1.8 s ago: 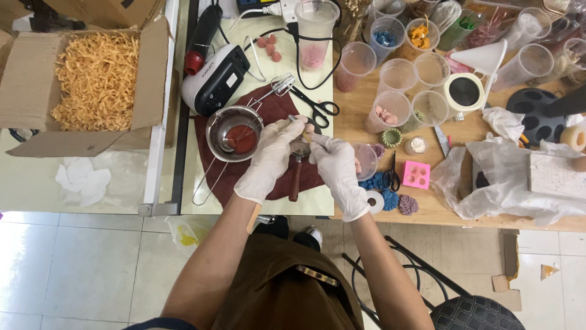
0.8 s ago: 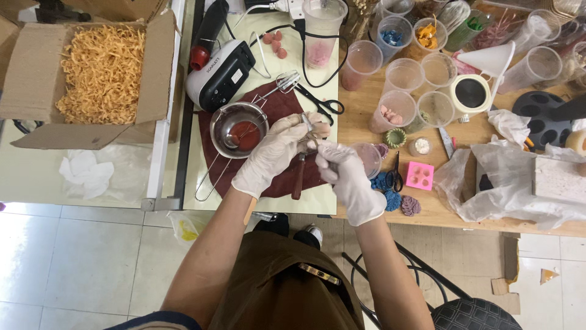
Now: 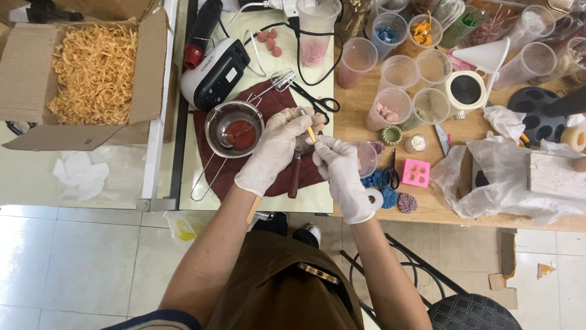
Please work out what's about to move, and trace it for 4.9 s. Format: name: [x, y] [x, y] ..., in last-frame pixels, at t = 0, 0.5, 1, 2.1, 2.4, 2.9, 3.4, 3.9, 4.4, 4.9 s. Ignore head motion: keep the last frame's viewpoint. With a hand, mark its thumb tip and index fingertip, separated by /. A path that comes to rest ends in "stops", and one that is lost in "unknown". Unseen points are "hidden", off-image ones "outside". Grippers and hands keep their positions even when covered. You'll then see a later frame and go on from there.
thin gold spatula tool: [311, 135] [314, 134] hidden [310, 142] [306, 149] [305, 145] [309, 147] [313, 144] [317, 145] [311, 141]
small plastic piping bag piece: [317, 120] [310, 108] [306, 105] hidden hidden hidden hidden hidden hidden hidden
small metal piping nozzle: [303, 114] [302, 112] [301, 112] hidden hidden [278, 133] [280, 136] [283, 136] [284, 125] [282, 126]
left hand: [305, 116]/[311, 112] [307, 120]/[315, 110] [301, 119]/[312, 103] [305, 126]/[300, 128] [302, 120]/[299, 122] [298, 127]/[300, 127] [299, 132]/[300, 130] [307, 136]/[305, 134] [301, 127]/[303, 132] [301, 125]/[302, 131]
right hand: [318, 144]/[313, 142] [318, 142]/[315, 135] [322, 149]/[311, 148] [314, 157]/[309, 157] [314, 166]/[310, 162] [314, 163]/[313, 152] [315, 162]/[313, 147] [320, 162]/[319, 147] [330, 165]/[328, 153] [317, 162]/[315, 150]

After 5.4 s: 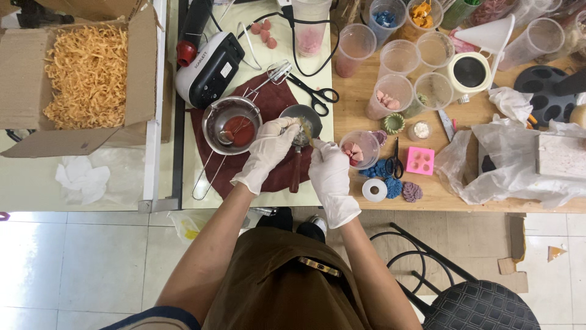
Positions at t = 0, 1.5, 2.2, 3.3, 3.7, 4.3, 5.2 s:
thin gold spatula tool: [309, 136] [313, 137] [324, 153] [317, 143] [331, 126] [318, 105] [296, 96]
small plastic piping bag piece: hidden hidden hidden [285, 129] [268, 106] [266, 126] [264, 148]
small metal piping nozzle: [283, 130] hidden hidden hidden [252, 115] [250, 107] [276, 91]
left hand: [297, 125]/[295, 121] [296, 140]/[294, 131] [292, 152]/[284, 138] [282, 148]/[293, 127] [246, 107]/[266, 107] [238, 101]/[250, 106] [260, 161]/[258, 151]
right hand: [317, 151]/[315, 140] [326, 152]/[322, 144] [337, 160]/[333, 159] [332, 162]/[330, 156] [344, 146]/[338, 138] [335, 112]/[326, 103] [319, 96]/[304, 90]

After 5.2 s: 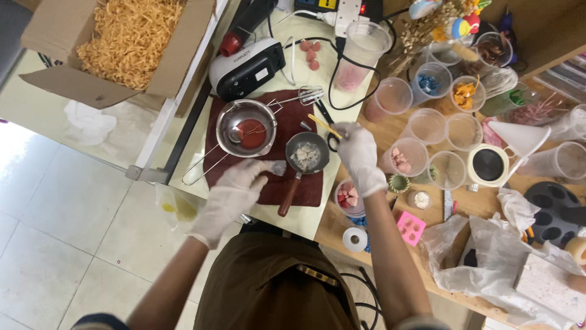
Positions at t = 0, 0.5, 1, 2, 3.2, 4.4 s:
thin gold spatula tool: [325, 126] [295, 123] [296, 124] [301, 127] stops
large black scissors: [329, 123] [329, 123] [329, 123] [329, 123] [341, 124] [312, 176]
small plastic piping bag piece: [276, 168] [277, 166] [292, 147] [320, 154] [297, 147] [291, 120]
left hand: [267, 179]/[269, 167] [269, 173]/[269, 155] [284, 155]/[300, 142] [314, 175]/[316, 161] [291, 158]/[295, 136] [291, 129]/[294, 105]
right hand: [346, 136]/[335, 125] [327, 116]/[317, 110] [306, 177]/[308, 161] [328, 167]/[334, 153] [344, 140]/[358, 135] [332, 193]/[322, 214]

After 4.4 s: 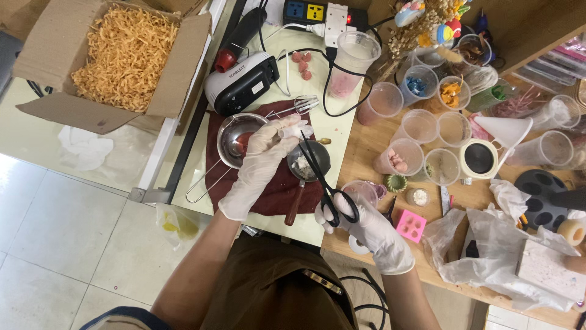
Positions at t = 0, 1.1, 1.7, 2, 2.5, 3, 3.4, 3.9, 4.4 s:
large black scissors: [323, 183] [325, 189] [339, 167] [338, 144] [332, 123] [332, 124] [327, 129] [331, 132] [331, 132]
small plastic piping bag piece: [295, 131] [310, 144] [308, 154] [305, 149] [300, 145] [297, 144] [300, 145] [316, 146] [317, 150]
left hand: [296, 140]/[297, 116] [304, 152]/[305, 128] [299, 155]/[301, 142] [293, 151]/[295, 139] [285, 145]/[285, 135] [282, 143]/[283, 138] [286, 145]/[285, 137] [302, 149]/[301, 137] [301, 147]/[299, 143]
right hand: [344, 198]/[334, 220] [341, 203]/[325, 221] [340, 178]/[330, 193] [334, 156]/[349, 164] [331, 136]/[345, 134] [336, 144]/[353, 134] [341, 143]/[347, 134] [325, 148]/[328, 148] [326, 153]/[329, 156]

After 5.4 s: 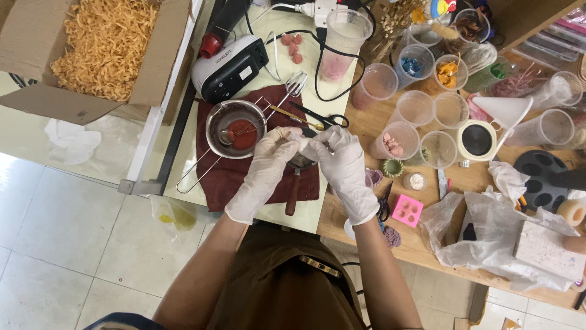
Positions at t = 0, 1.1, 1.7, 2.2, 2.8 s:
small plastic piping bag piece: [309, 147] [311, 143] [310, 146] [311, 145] [335, 137]
left hand: [297, 144]/[301, 134] [301, 146]/[307, 136] [301, 137]/[302, 132] [300, 142]/[304, 136] [289, 138]/[288, 126]
right hand: [313, 145]/[317, 144] [314, 143]/[317, 141] [318, 141]/[322, 140] [319, 139]/[321, 137] [347, 133]/[346, 134]

